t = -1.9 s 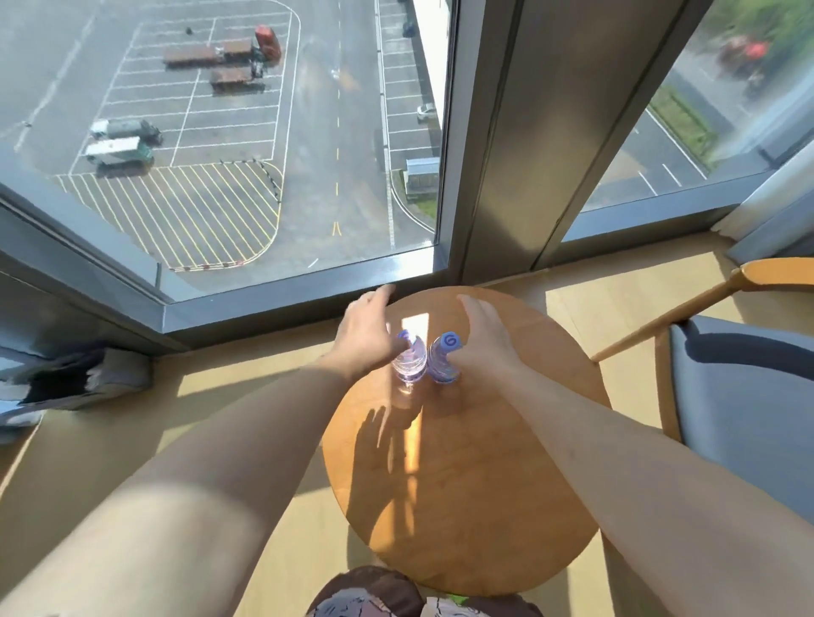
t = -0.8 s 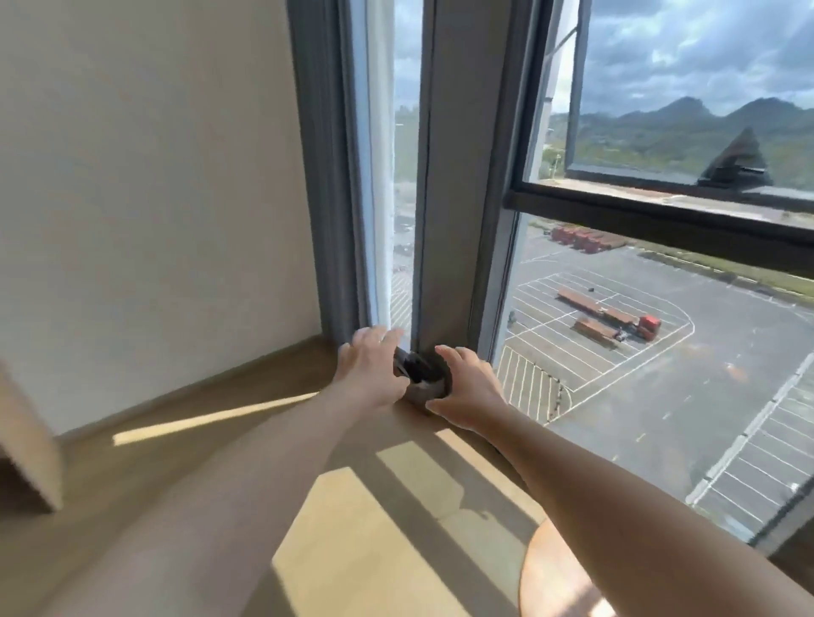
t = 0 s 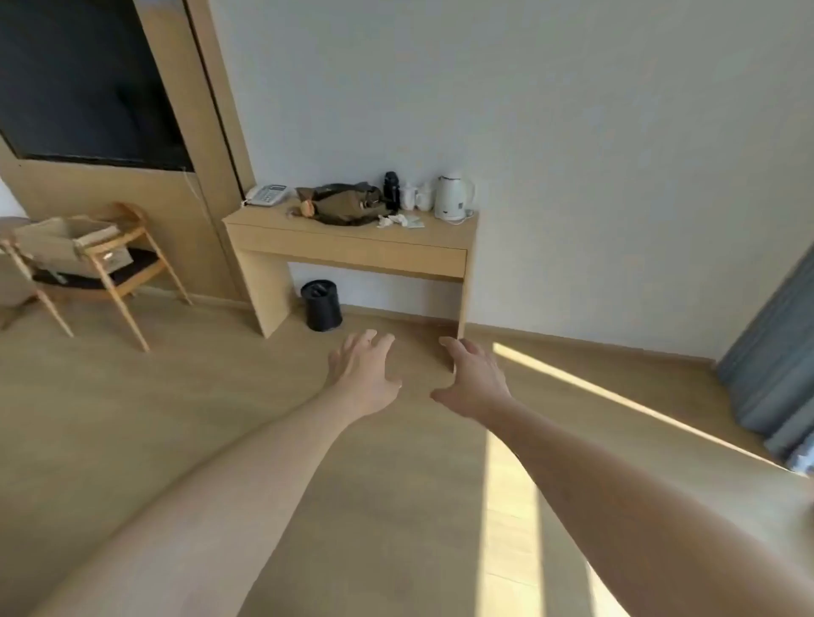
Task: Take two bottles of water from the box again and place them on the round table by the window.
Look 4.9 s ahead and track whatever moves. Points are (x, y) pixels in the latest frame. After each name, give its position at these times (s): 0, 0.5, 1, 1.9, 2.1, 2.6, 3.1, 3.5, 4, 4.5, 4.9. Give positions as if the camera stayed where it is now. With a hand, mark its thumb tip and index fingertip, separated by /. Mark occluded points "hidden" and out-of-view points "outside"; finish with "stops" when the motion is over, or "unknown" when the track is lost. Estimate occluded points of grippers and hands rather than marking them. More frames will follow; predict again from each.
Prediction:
left hand: (400, 377)/(390, 333) (215, 334)/(189, 306) (114, 300)/(84, 275) outside outside outside outside outside (21, 216)/(24, 211) (36, 227)/(46, 225) (35, 239)/(55, 240)
right hand: (433, 396)/(443, 338) (250, 329)/(245, 290) (143, 308)/(130, 277) (5, 262)/(1, 238) outside outside outside outside/(14, 210) (34, 219)/(47, 216) (43, 234)/(61, 235) (50, 243)/(68, 246)

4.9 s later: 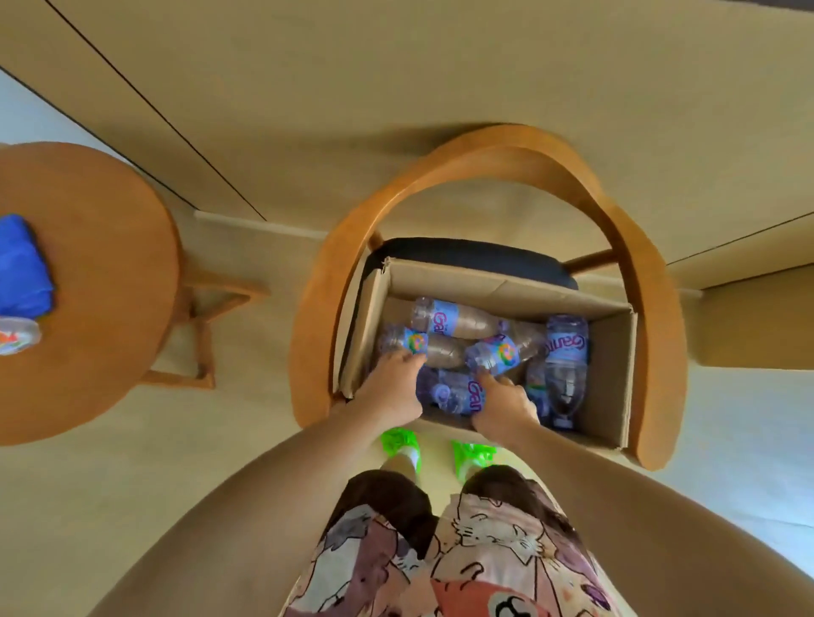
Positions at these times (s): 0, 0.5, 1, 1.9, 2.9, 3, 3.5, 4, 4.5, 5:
clear water bottle with blue cap: (430, 392) (431, 394) (432, 383) (439, 351) (457, 322) (475, 306) (699, 330) outside hidden hidden
clear water bottle with blue cap: (460, 393) (460, 393) (464, 388) (455, 393) (523, 358) (545, 348) (795, 439) outside hidden hidden
left hand: (408, 403)/(419, 358) (419, 399)/(436, 370) (412, 401)/(440, 376) (469, 343)/(456, 336) (499, 291)/(484, 310) (522, 278)/(499, 296) outside/(783, 320) unknown
right hand: (474, 420)/(476, 378) (466, 411)/(463, 374) (475, 410)/(472, 369) (478, 410)/(466, 376) (511, 371)/(521, 330) (540, 357)/(539, 320) outside/(772, 364) unknown

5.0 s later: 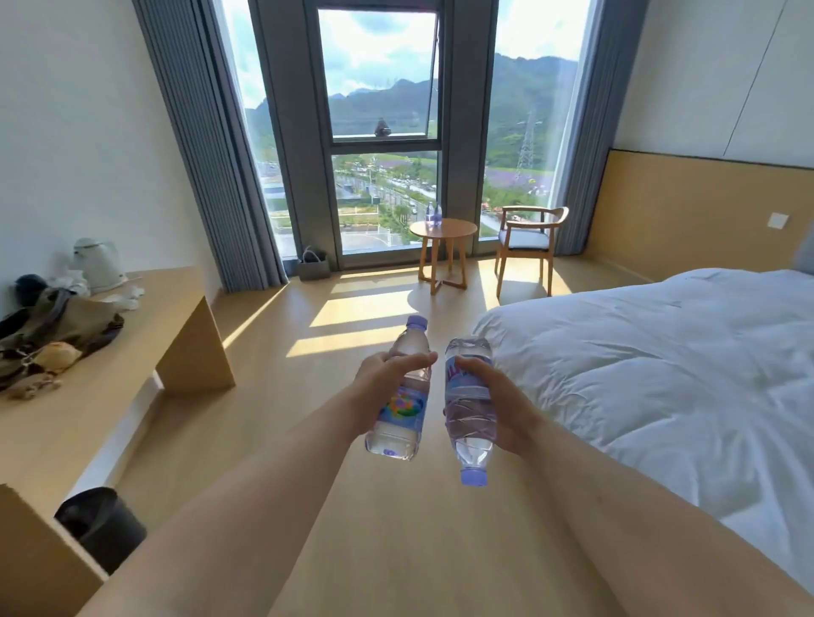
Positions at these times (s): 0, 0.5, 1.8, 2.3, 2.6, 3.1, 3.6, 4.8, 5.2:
clear water bottle with blue cap: (401, 392) (400, 303) (416, 221) (419, 211) (429, 204) (439, 199) (444, 192) (449, 209) (450, 212)
clear water bottle with blue cap: (469, 407) (433, 287) (432, 208) (431, 198) (442, 190) (451, 186) (453, 180) (460, 201) (462, 202)
left hand: (441, 355)/(421, 360) (421, 269)/(410, 281) (427, 200)/(422, 208) (429, 193)/(425, 201) (439, 187)/(434, 194) (448, 184)/(444, 189) (450, 176)/(447, 182) (454, 195)/(449, 199) (455, 200)/(449, 202)
right hand: (450, 367)/(442, 390) (431, 280)/(428, 301) (431, 208)/(430, 224) (431, 199)/(431, 212) (440, 192)/(439, 205) (449, 188)/(449, 200) (451, 182)/(452, 192) (457, 205)/(459, 210) (458, 204)/(463, 209)

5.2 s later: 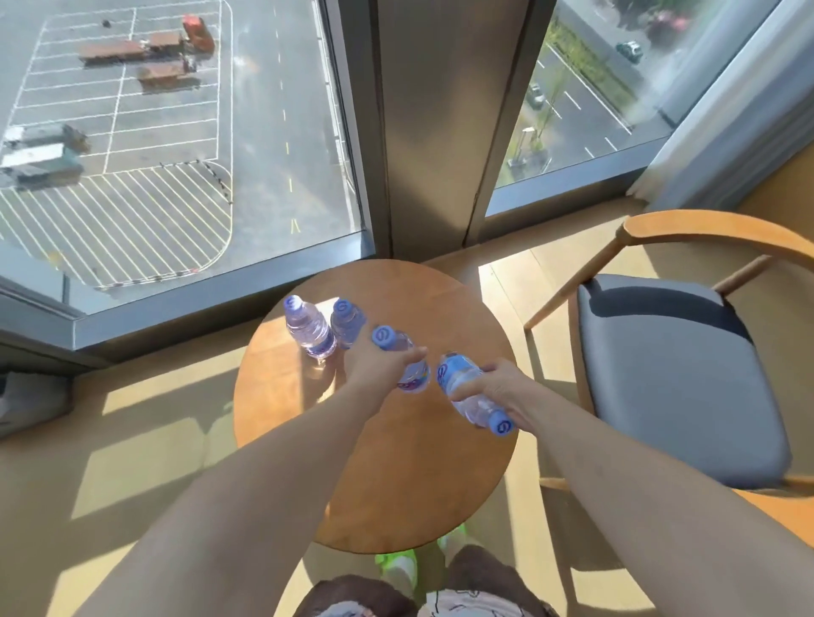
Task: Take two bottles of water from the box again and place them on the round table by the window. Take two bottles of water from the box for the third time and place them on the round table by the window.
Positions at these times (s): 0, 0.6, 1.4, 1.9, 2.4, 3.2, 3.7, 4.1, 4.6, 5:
clear water bottle with blue cap: (309, 328) (309, 328) (309, 328) (309, 328) (318, 337) (321, 340) (320, 339) (320, 339) hidden hidden
clear water bottle with blue cap: (402, 357) (408, 336) (399, 331) (397, 330) (393, 329) (393, 329) (393, 329) (393, 329) hidden hidden
clear water bottle with blue cap: (473, 394) (446, 328) (430, 323) (426, 320) (420, 327) (416, 324) (423, 337) (423, 337) hidden hidden
left hand: (429, 350)/(395, 339) (429, 319)/(403, 313) (394, 311)/(395, 303) (399, 303)/(390, 286) (306, 325)/(307, 314) (309, 312)/(304, 286) (203, 254)/(159, 215) outside unknown
right hand: (448, 400)/(474, 372) (441, 312)/(442, 303) (431, 313)/(429, 304) (424, 310)/(424, 296) (425, 312)/(423, 294) (419, 309)/(418, 285) (288, 253)/(275, 203) outside unknown

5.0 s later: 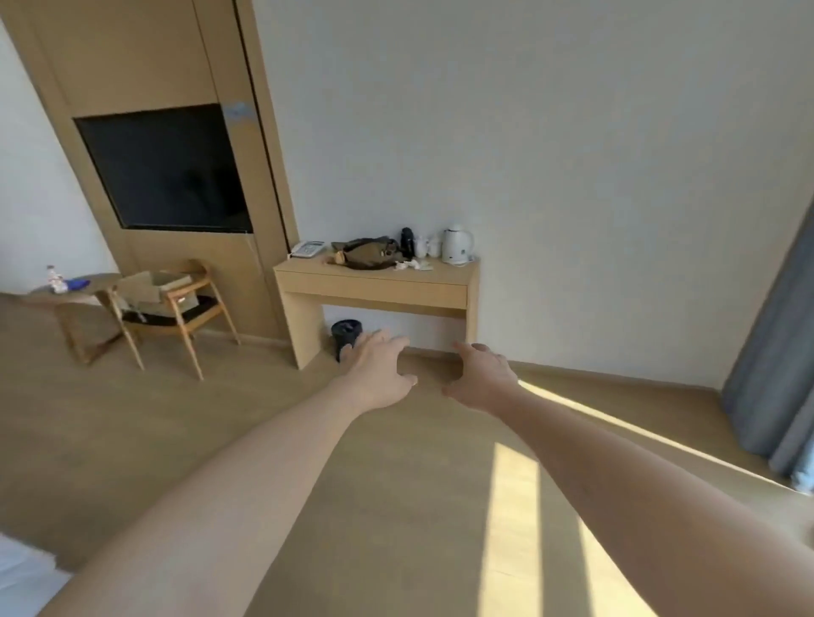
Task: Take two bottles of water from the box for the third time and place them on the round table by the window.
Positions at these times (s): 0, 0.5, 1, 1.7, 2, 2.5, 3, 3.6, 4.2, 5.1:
clear water bottle with blue cap: hidden hidden hidden hidden hidden hidden hidden hidden (153, 273) (171, 294)
left hand: (418, 374)/(406, 337) (263, 331)/(247, 307) (204, 292)/(182, 278) (135, 252)/(119, 242) (128, 254)/(114, 247) (109, 240)/(100, 236) (99, 240)/(95, 235) (112, 252)/(110, 249) (134, 269)/(136, 269) (162, 294)/(169, 292)
right hand: (448, 389)/(453, 340) (291, 340)/(288, 311) (230, 300)/(220, 280) (152, 258)/(147, 241) (138, 258)/(135, 243) (119, 246)/(120, 239) (114, 246)/(117, 237) (127, 258)/(135, 255) (140, 275)/(150, 277) (168, 295)/(184, 289)

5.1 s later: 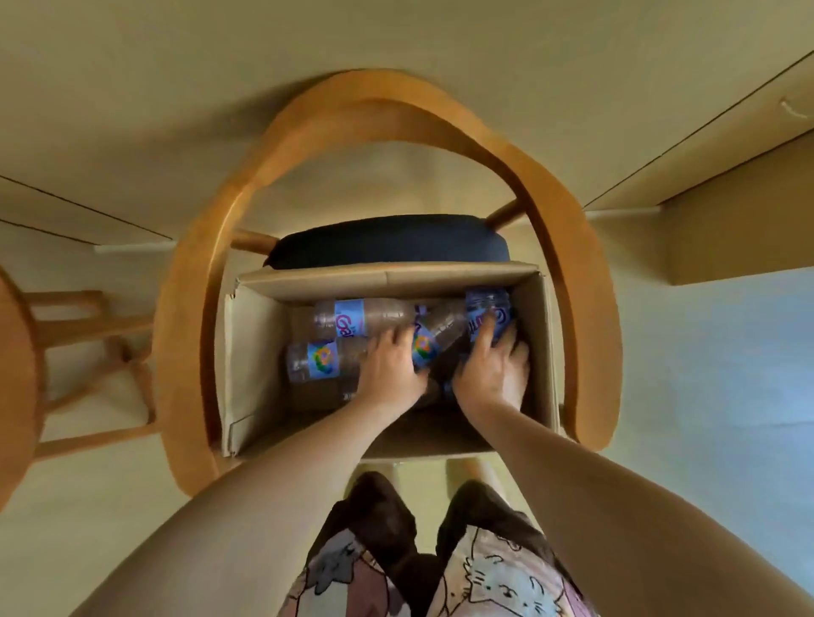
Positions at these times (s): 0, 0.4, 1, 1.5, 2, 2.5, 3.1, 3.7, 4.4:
clear water bottle with blue cap: (432, 337) (442, 332) (413, 346) (432, 329) outside hidden hidden hidden hidden
clear water bottle with blue cap: (487, 324) (489, 317) (482, 347) (527, 449) hidden hidden hidden hidden hidden
left hand: (425, 368)/(409, 327) (426, 360)/(422, 312) (419, 382)/(390, 338) (450, 401)/(420, 320) unknown
right hand: (458, 366)/(495, 311) (458, 372)/(495, 306) (448, 367)/(499, 305) (476, 416)/(569, 347) unknown

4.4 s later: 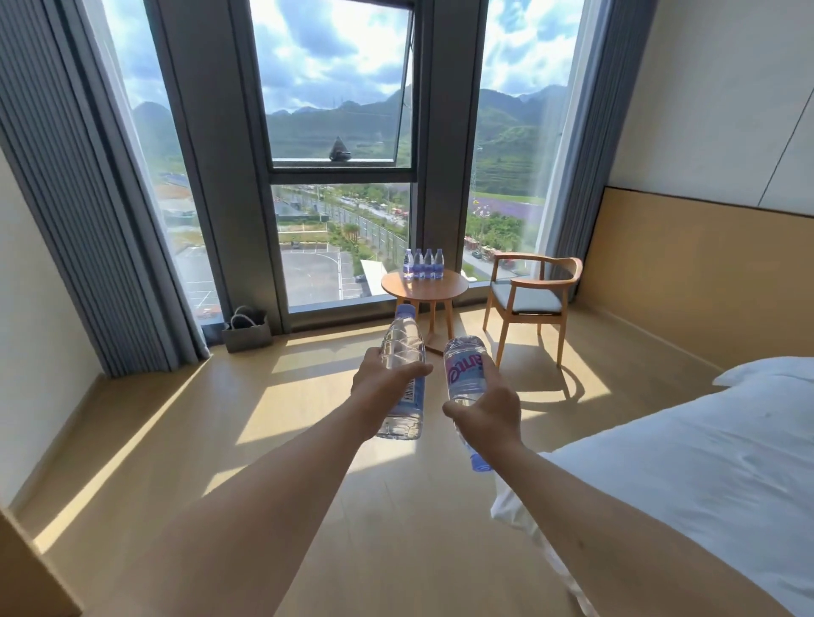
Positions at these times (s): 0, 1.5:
clear water bottle with blue cap: (402, 374) (421, 250)
clear water bottle with blue cap: (469, 394) (443, 256)
left hand: (432, 363)/(395, 350) (432, 243)/(418, 245)
right hand: (441, 405)/(472, 358) (432, 257)/(446, 245)

